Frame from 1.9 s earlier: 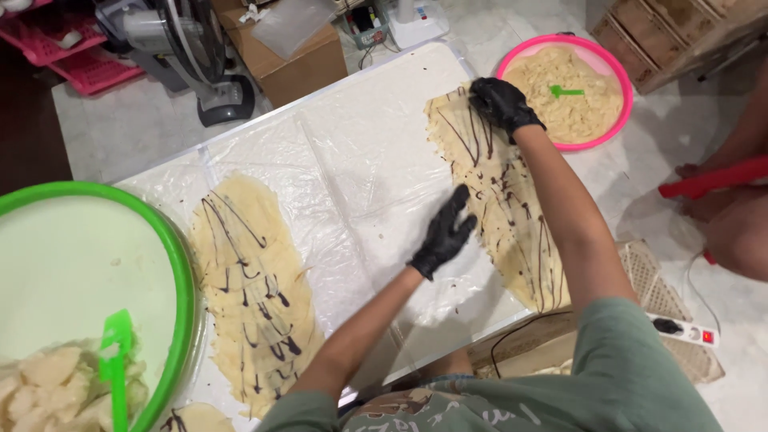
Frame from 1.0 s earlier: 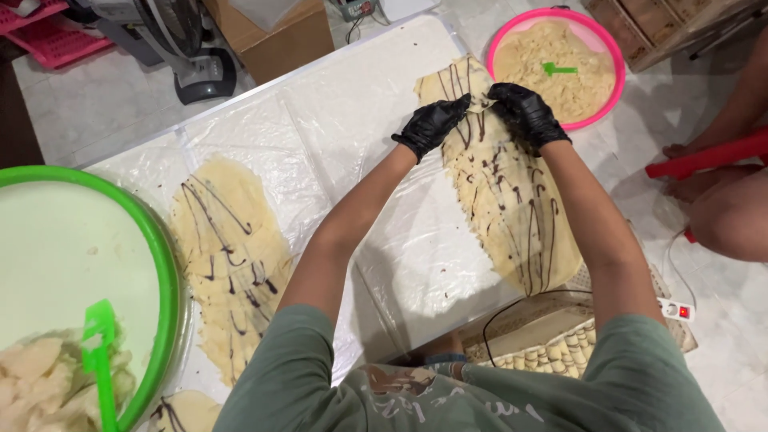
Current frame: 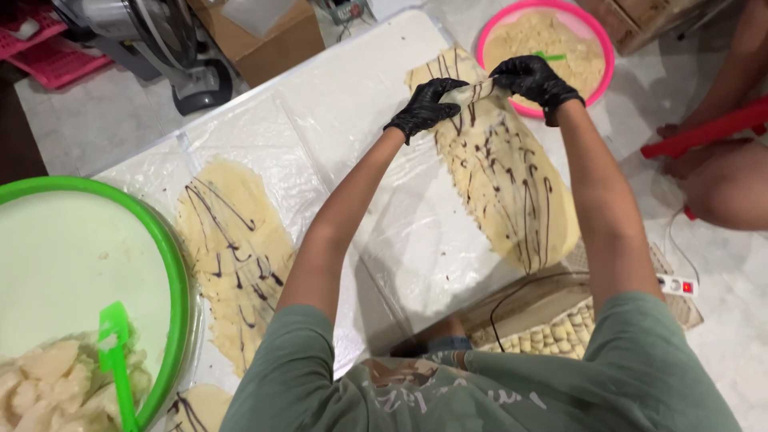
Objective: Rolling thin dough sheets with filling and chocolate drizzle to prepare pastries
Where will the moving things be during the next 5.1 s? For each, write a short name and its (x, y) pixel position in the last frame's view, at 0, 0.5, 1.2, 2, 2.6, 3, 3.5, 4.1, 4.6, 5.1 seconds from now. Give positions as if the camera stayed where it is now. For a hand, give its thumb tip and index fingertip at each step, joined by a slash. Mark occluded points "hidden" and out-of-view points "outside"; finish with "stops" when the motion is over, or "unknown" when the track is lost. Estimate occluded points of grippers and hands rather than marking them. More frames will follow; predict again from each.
thin chocolate-drizzled dough sheet: (473, 103) (489, 153) (259, 213) (220, 187) stops
left hand: (460, 108)/(464, 83) (461, 156)/(467, 132) (205, 206)/(203, 192) (216, 257)/(217, 239) (425, 215)/(423, 182) (387, 258)/(383, 225) (416, 264)/(405, 226) (429, 250)/(416, 211) (431, 239)/(417, 205) (429, 236)/(414, 202)
right hand: (492, 78)/(489, 74) (510, 130)/(504, 119) (235, 177)/(237, 174) (272, 226)/(257, 217) (471, 238)/(494, 209) (536, 276)/(554, 257) (501, 193)/(528, 177) (462, 67)/(469, 74) (481, 49)/(489, 58) (471, 61)/(473, 63)

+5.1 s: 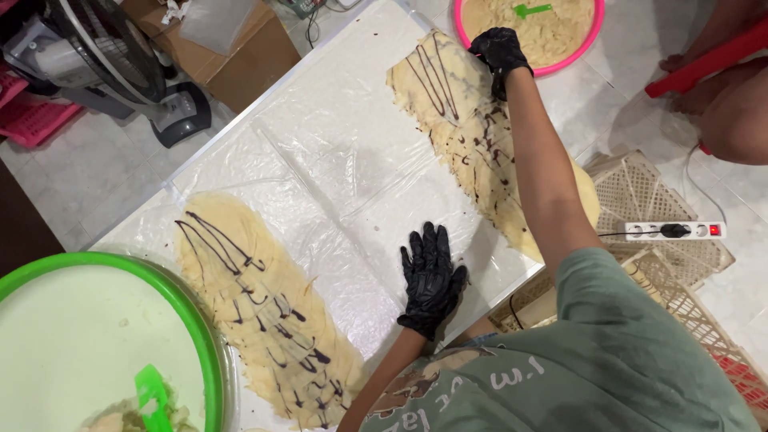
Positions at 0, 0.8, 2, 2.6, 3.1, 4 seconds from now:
thin chocolate-drizzled dough sheet: (434, 77) (450, 74) (451, 56) (454, 52) (455, 53) (445, 77)
left hand: (464, 266)/(440, 229) (459, 151)/(454, 126) (487, 72)/(470, 52) (490, 61)/(485, 45) (473, 65)/(463, 49) (482, 64)/(477, 51)
right hand: (470, 45)/(473, 47) (496, 43)/(500, 23) (490, 60)/(492, 44) (497, 52)/(501, 39) (500, 50)/(503, 36) (481, 76)/(491, 74)

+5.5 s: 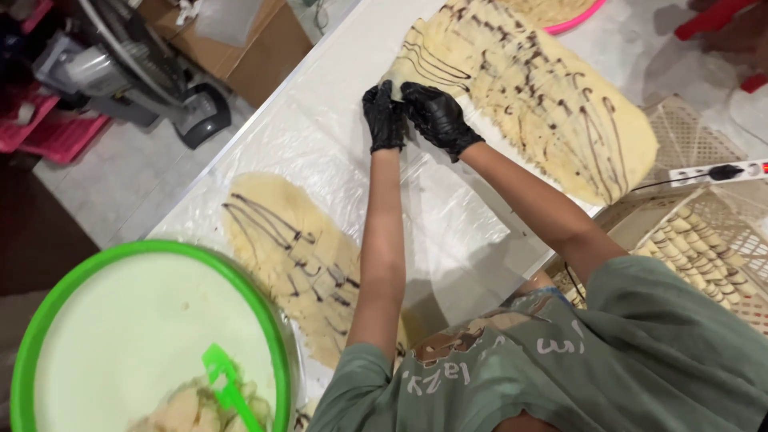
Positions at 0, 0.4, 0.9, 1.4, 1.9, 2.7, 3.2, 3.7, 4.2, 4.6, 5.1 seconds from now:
thin chocolate-drizzled dough sheet: (430, 62) (410, 109) (402, 133) (392, 183) (386, 262) (452, 224) (447, 221) (438, 220) (424, 237) (425, 241) (411, 251)
left hand: (387, 79)/(390, 89) (378, 132)/(370, 140) (380, 168)/(376, 170) (382, 186)/(366, 172) (370, 276)/(384, 245) (469, 276)/(427, 240) (455, 259)/(412, 239) (408, 261)/(404, 243) (391, 265)/(394, 248) (403, 261)/(408, 246) (386, 266)/(388, 253)
right hand: (407, 106)/(404, 87) (401, 159)/(398, 147) (425, 116)/(436, 103) (426, 111)/(419, 94) (416, 233)/(392, 216) (461, 237)/(449, 215) (460, 238)/(461, 206) (447, 248)/(446, 216) (441, 247)/(442, 219) (445, 241)/(438, 222) (438, 239)/(434, 233)

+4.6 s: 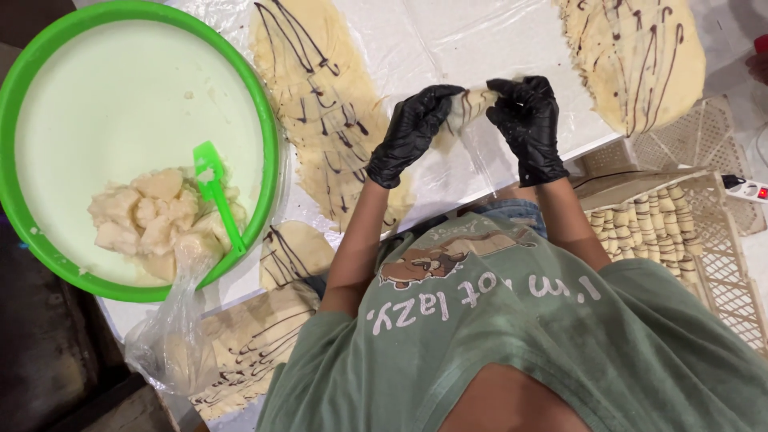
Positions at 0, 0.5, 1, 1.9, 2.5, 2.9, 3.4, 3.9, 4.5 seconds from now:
thin chocolate-drizzled dough sheet: (466, 110) (444, 122) (445, 112) outside outside (294, 4) (298, 23) (281, 16) (281, 16)
left hand: (448, 103)/(458, 91) (425, 108)/(433, 95) (408, 101)/(420, 88) (264, 2)/outside outside outside outside (296, 93)/(299, 74) (535, 56)/(546, 23)
right hand: (490, 109)/(494, 82) (480, 112)/(478, 104) (484, 104)/(478, 96) outside outside outside outside (400, 44)/(391, 13) (638, 36)/(657, 2)

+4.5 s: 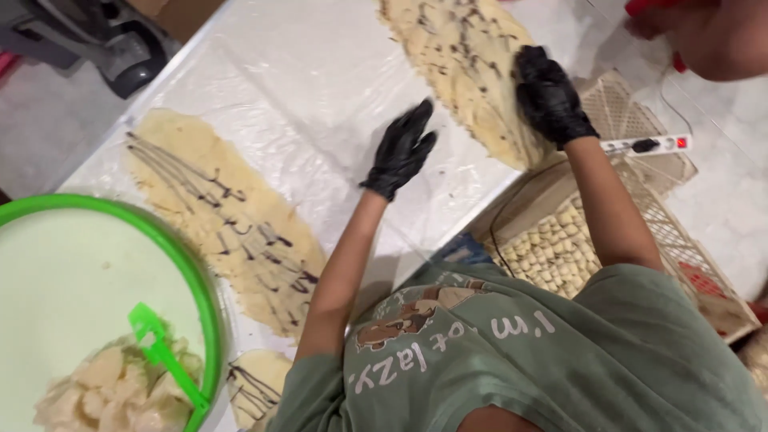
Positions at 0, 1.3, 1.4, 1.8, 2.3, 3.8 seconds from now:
thin chocolate-drizzled dough sheet: (514, 118) (530, 113) (531, 110) (540, 110) (547, 115) (406, 251)
left hand: (436, 134)/(433, 106) (512, 70)/(513, 61) (518, 70)/(515, 62) (526, 68)/(520, 61) (534, 105)/(546, 81) (385, 224)/(385, 202)
right hand: (521, 87)/(525, 55) (562, 43)/(556, 21) (564, 46)/(557, 25) (576, 42)/(564, 28) (568, 96)/(569, 77) (421, 212)/(412, 204)

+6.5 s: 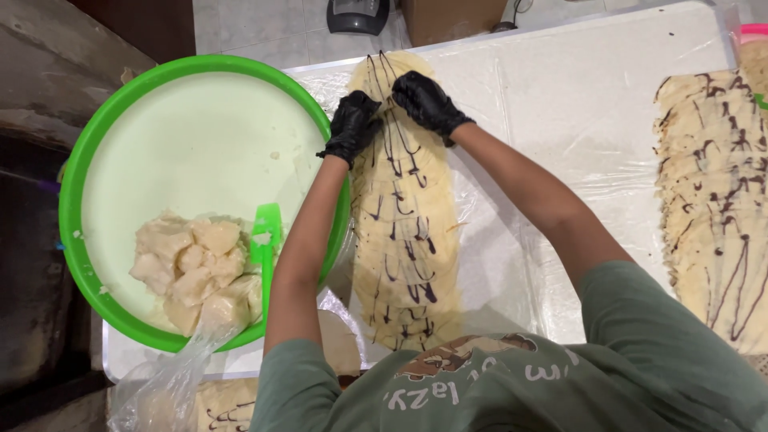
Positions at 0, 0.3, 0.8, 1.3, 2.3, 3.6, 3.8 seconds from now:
thin chocolate-drizzled dough sheet: (389, 101) (383, 78) (397, 56) (387, 92) (394, 105) stops
left hand: (382, 119)/(379, 99) (362, 61)/(365, 55) (349, 40)/(363, 18) (348, 70)/(353, 53) (372, 151)/(370, 146) (709, 217)/(722, 188) (699, 217)/(705, 192)
right hand: (402, 81)/(406, 89) (397, 47)/(394, 45) (423, 45)/(423, 17) (403, 36)/(406, 43) (481, 222)/(478, 209) outside outside

